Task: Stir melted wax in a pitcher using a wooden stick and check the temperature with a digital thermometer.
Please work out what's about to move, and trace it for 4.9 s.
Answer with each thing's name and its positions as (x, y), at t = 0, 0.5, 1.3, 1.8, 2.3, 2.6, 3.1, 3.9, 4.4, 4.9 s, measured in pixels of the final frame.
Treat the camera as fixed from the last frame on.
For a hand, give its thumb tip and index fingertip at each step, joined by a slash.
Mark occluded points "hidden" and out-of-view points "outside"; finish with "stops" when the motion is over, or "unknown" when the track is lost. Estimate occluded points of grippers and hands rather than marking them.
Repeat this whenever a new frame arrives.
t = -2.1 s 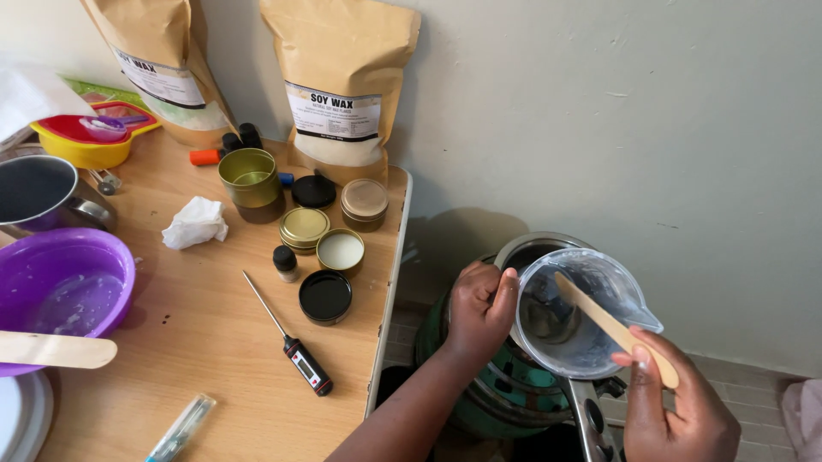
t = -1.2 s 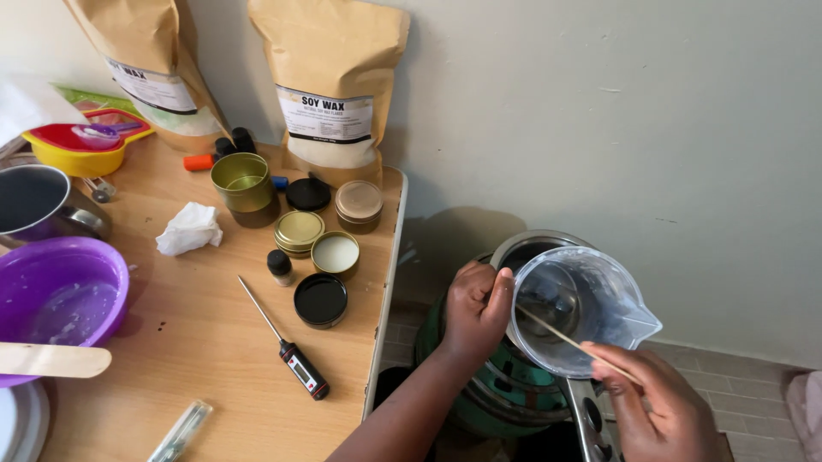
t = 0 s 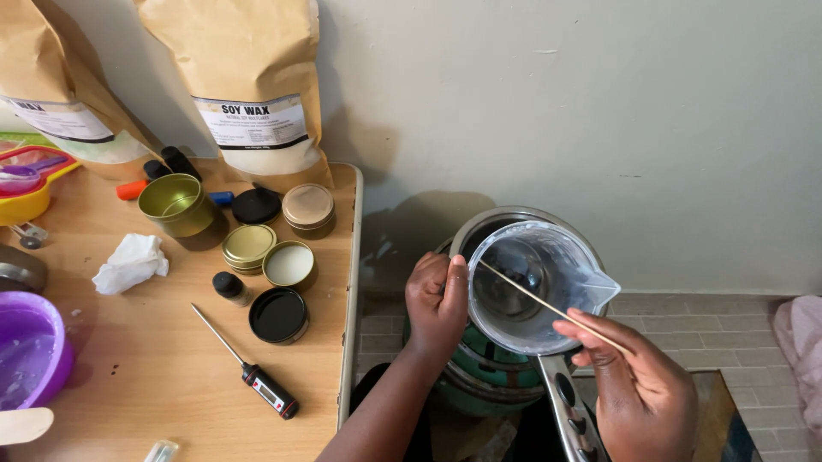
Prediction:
wooden stirring stick: (554, 309) (570, 315) (570, 330) (581, 320) (550, 341) (566, 319) (574, 348) (552, 333) (541, 308) (568, 315)
right hand: (599, 333)/(580, 315) (608, 356)/(607, 329) (604, 371)/(603, 349) (613, 352)/(605, 321) (592, 360)/(574, 345) (601, 352)/(586, 331) (622, 374)/(603, 363) (579, 347)/(567, 336) (550, 340)/(560, 313) (565, 335)/(585, 330)

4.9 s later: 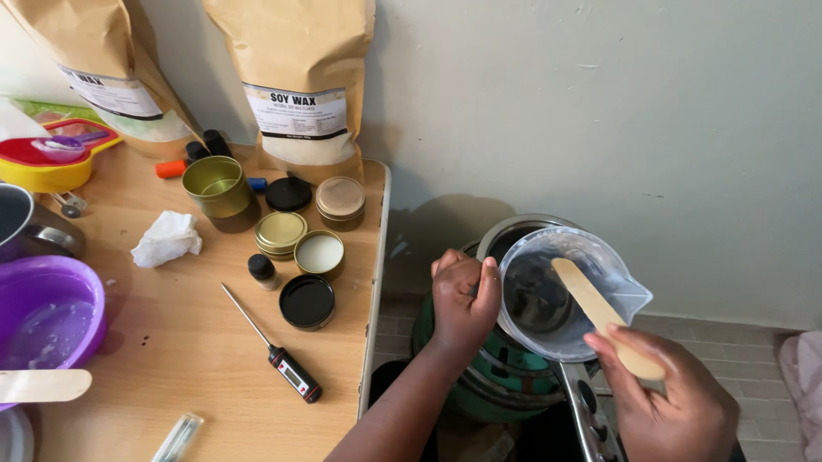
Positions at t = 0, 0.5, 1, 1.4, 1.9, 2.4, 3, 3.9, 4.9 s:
wooden stirring stick: (604, 317) (628, 326) (600, 310) (634, 336) (589, 316) (575, 325) (597, 328) (600, 300) (578, 323)
clear plastic pitcher: (566, 294) (565, 293) (565, 293) (566, 293) (557, 287) (553, 284) (568, 295) stops
right hand: (599, 336)/(620, 332) (637, 380)/(639, 343) (607, 327)/(620, 321) (668, 353)/(668, 339) (620, 329)/(621, 307) (605, 320)/(588, 309) (631, 326)/(618, 313) (632, 327)/(609, 303) (611, 326)/(599, 312)

